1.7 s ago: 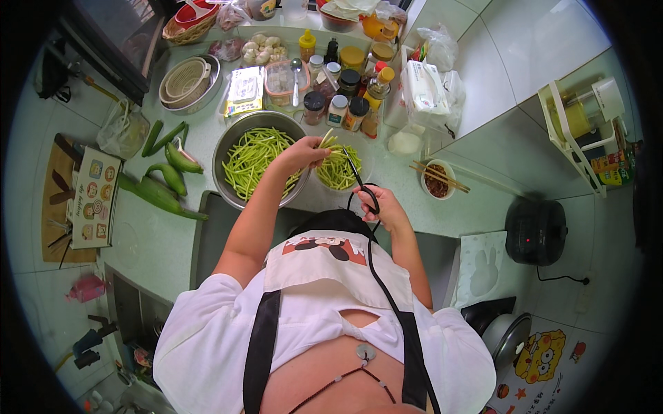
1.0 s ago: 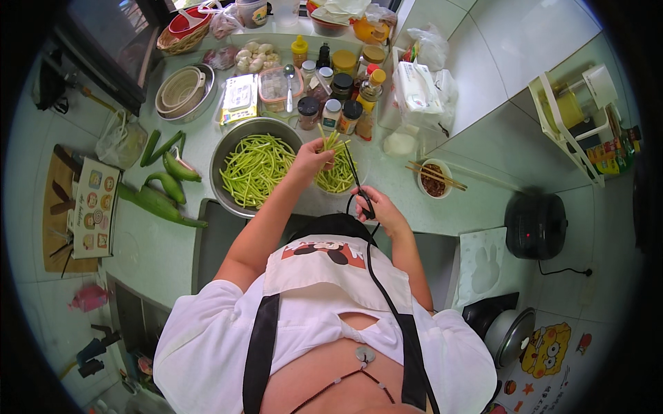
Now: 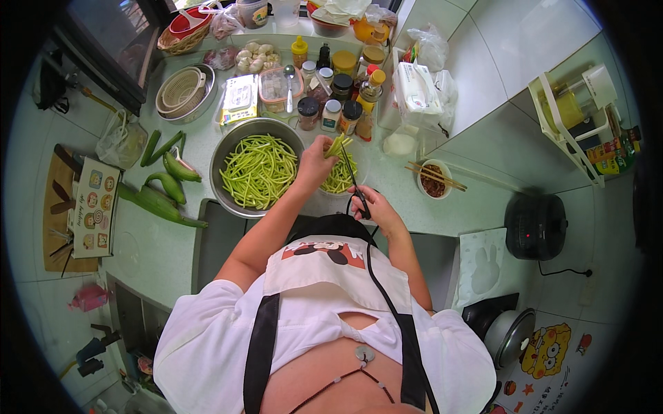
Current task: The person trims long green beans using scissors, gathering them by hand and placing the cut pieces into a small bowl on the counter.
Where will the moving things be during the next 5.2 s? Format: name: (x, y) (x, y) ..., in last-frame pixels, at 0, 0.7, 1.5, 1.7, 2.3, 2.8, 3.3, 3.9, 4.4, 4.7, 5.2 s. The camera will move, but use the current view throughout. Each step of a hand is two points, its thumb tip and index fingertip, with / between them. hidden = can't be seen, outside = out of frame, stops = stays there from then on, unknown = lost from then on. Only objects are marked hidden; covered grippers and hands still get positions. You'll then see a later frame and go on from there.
left hand: (336, 157)/(332, 144) (334, 153)/(339, 152) (334, 150)/(331, 150) (340, 153)/(336, 155) (337, 155)/(338, 160) (334, 160)/(340, 147) (335, 158)/(333, 141) (334, 156)/(338, 153) (337, 169)/(333, 164) (335, 168)/(330, 158) (330, 160)/(331, 143)

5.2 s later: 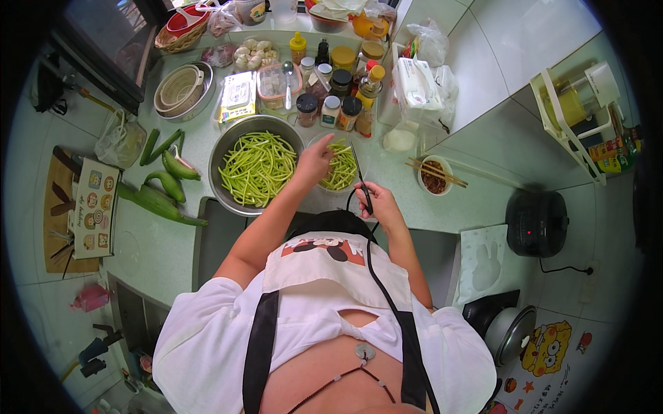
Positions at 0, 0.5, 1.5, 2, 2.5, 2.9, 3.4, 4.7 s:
black scissors: (363, 184) (355, 188) (354, 178) (347, 175) stops
left hand: (330, 156)/(331, 140) (331, 151)/(329, 147) (287, 163)/(284, 152) (283, 188)/(254, 163) (271, 175)/(264, 160) (256, 158)/(250, 137) (249, 175)/(236, 167) (260, 177)/(241, 161)
right hand: (357, 191)/(355, 190) (351, 195)/(349, 194) (348, 185)/(347, 184) stops

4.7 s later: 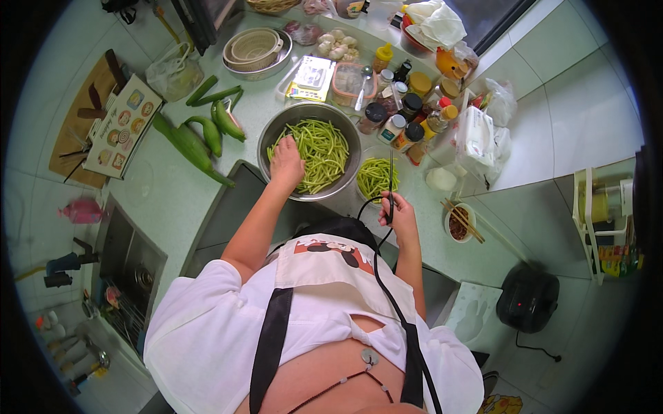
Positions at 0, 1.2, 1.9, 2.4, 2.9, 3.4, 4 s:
black scissors: (391, 193) hidden (391, 194) (389, 195) (389, 198) (393, 205) (396, 207)
bunch of long green beans: (282, 147) (295, 125) (292, 125) (281, 114) (282, 126) (302, 124) (347, 143)
left hand: (303, 162)/(291, 140) (304, 132)/(304, 128) (302, 128)/(306, 126) (284, 106)/(289, 102) (281, 120)/(281, 117) (306, 118)/(310, 120) (354, 142)/(357, 140)

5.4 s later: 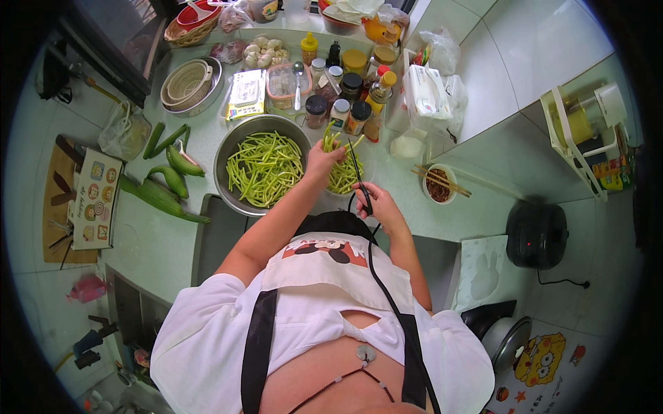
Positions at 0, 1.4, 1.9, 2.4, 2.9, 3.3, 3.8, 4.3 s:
left hand: (344, 148)/(336, 143) (344, 156)/(337, 149) (344, 156)/(338, 149) (339, 153)/(334, 146) (342, 140)/(340, 139) (333, 139)/(333, 138) (340, 149)/(341, 139) (336, 147)/(336, 135)

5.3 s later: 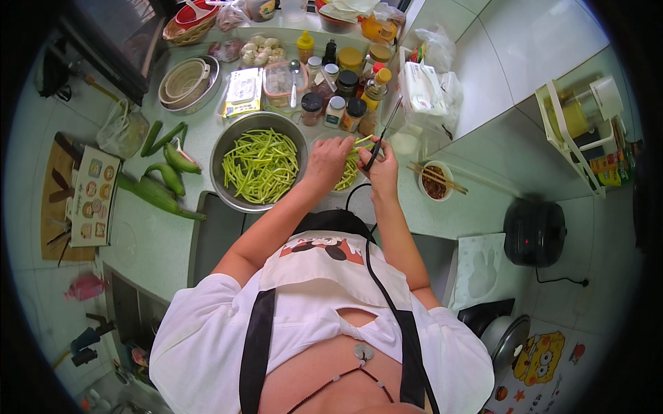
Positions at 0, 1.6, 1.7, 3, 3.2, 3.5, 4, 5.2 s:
black scissors: (379, 142) (382, 136) (382, 134) (385, 138) (379, 141) (362, 172) (359, 178) (352, 187)
bunch of long green beans: (352, 148) (321, 154) (321, 154) (312, 152) (306, 149) (302, 142) (306, 147) (310, 153)
left hand: (343, 153)/(351, 142) (327, 139)/(335, 146) (326, 138)/(334, 145) (321, 149)/(325, 149) (315, 146)/(319, 146) (310, 139)/(312, 141) (314, 143)/(317, 144) (320, 153)/(320, 149)
right hand: (362, 149)/(372, 140) (367, 139)/(373, 133) (366, 139)/(373, 133) (364, 143)/(374, 136) (366, 148)/(368, 143) (362, 178)/(355, 174) (357, 187)/(352, 181) (347, 193)/(344, 192)

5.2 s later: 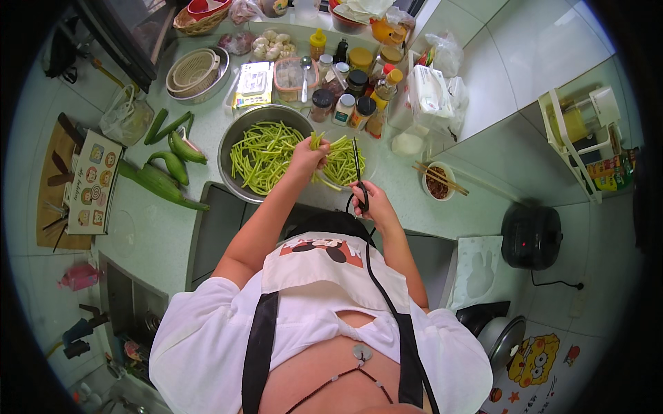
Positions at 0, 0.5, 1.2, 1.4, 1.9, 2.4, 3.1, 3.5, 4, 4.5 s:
black scissors: (359, 182) (357, 184) (358, 178) (359, 177) (360, 179) (372, 176) (393, 179) (397, 181) (400, 180) (387, 174)
bunch of long green beans: (319, 148) (322, 142) (339, 150) (337, 149) (325, 146) (330, 158) (331, 144) (321, 139) (329, 159) (341, 150)
small clear bowl of cut beans: (344, 161) (344, 161) (344, 161) (344, 161) (344, 161) (350, 165) (372, 168) stops
left hand: (328, 148)/(328, 145) (330, 139)/(329, 137) (348, 150)/(346, 147) (347, 151)/(345, 149) (333, 146)/(335, 144) (337, 154)/(338, 152) (328, 150)/(327, 138) (320, 144)/(314, 136) (330, 161)/(325, 158) (348, 152)/(344, 149)
right hand: (354, 188)/(351, 188) (354, 193)/(350, 189) (354, 187)/(352, 182) (355, 186)/(351, 184) (359, 191)/(362, 181) (369, 185)/(374, 187) (391, 187)/(392, 186) (395, 190)/(395, 188) (396, 189)/(401, 181) (385, 182)/(390, 174)

